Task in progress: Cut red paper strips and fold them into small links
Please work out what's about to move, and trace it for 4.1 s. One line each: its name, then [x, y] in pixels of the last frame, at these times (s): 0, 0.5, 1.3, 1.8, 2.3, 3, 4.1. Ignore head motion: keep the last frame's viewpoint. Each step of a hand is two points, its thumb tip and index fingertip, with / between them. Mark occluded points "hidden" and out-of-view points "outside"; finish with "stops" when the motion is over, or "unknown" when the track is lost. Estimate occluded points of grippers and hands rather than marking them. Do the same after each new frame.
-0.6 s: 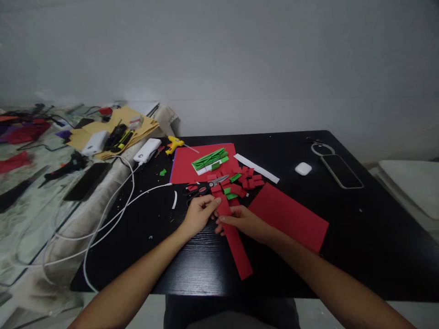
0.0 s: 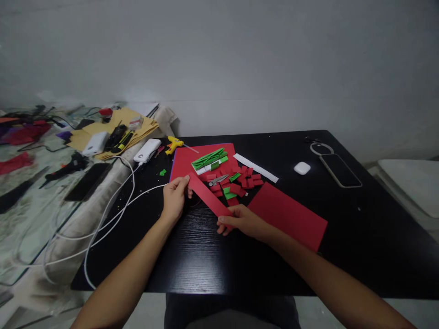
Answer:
folded red paper strip: [209, 197] [209, 194] [201, 185] [207, 189] [210, 190] [209, 197] [219, 213]
left hand: [190, 177]/[191, 188] [203, 182]/[203, 192] [220, 202]/[213, 209] [222, 208]/[217, 214] [224, 213]/[223, 217] [202, 186]/[198, 196] [203, 185]/[199, 194]
right hand: [216, 217]/[218, 225] [218, 216]/[218, 222] [219, 217]/[220, 221] [222, 225]/[218, 215] [218, 219]/[217, 221] [217, 222]/[220, 226] [218, 226]/[219, 224]

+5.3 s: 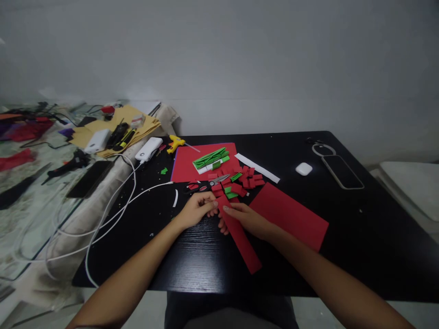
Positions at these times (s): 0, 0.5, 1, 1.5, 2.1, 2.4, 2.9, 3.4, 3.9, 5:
left hand: [222, 204]/[217, 208] [220, 202]/[215, 208] [220, 200]/[216, 207] [220, 201]/[216, 206] [219, 205]/[217, 208] [221, 205]/[219, 207] [222, 201]/[219, 208] [219, 197]/[215, 207] stops
right hand: [223, 206]/[219, 216] [227, 197]/[220, 215] [230, 198]/[221, 213] [227, 199]/[221, 213] [223, 207]/[221, 214] [224, 206]/[221, 214] [226, 202]/[220, 215] [227, 198]/[220, 215] [227, 199]/[219, 215] [225, 202]/[219, 215]

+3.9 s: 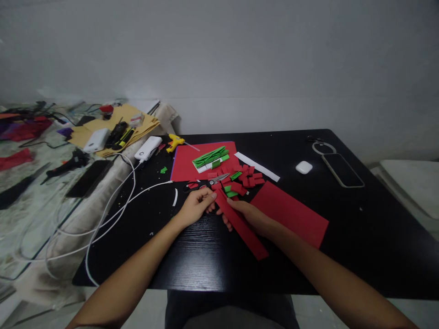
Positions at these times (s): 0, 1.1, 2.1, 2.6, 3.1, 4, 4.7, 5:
left hand: [218, 194]/[214, 205] [218, 194]/[214, 204] [227, 212]/[221, 190] [226, 209]/[222, 193] [226, 208]/[222, 193] stops

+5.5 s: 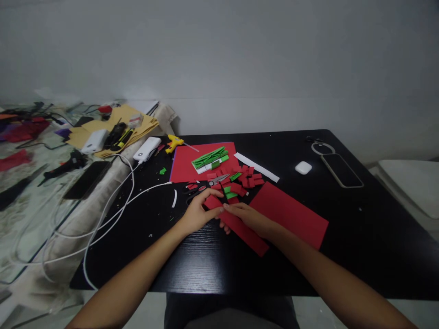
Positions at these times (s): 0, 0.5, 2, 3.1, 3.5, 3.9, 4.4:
folded red paper strip: [236, 225] [237, 225] [240, 223] [230, 214] stops
left hand: [224, 207]/[222, 197] [223, 204]/[221, 196] [219, 201]/[217, 192] [213, 194]/[213, 192] [214, 192]/[212, 193] [212, 194]/[211, 192] [216, 195]/[213, 196]

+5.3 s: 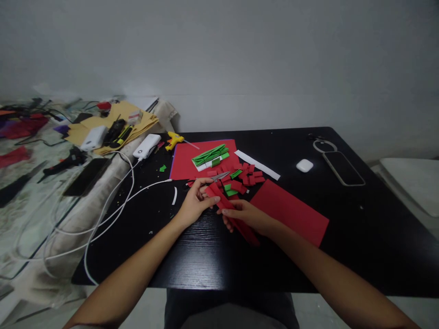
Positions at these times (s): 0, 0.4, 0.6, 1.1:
left hand: [221, 198]/[214, 182] [221, 197]/[218, 198] [223, 200]/[220, 204] [225, 201]/[218, 208]
right hand: [221, 211]/[218, 214] [222, 213]/[217, 214] [222, 210]/[217, 215] [226, 197]/[220, 216]

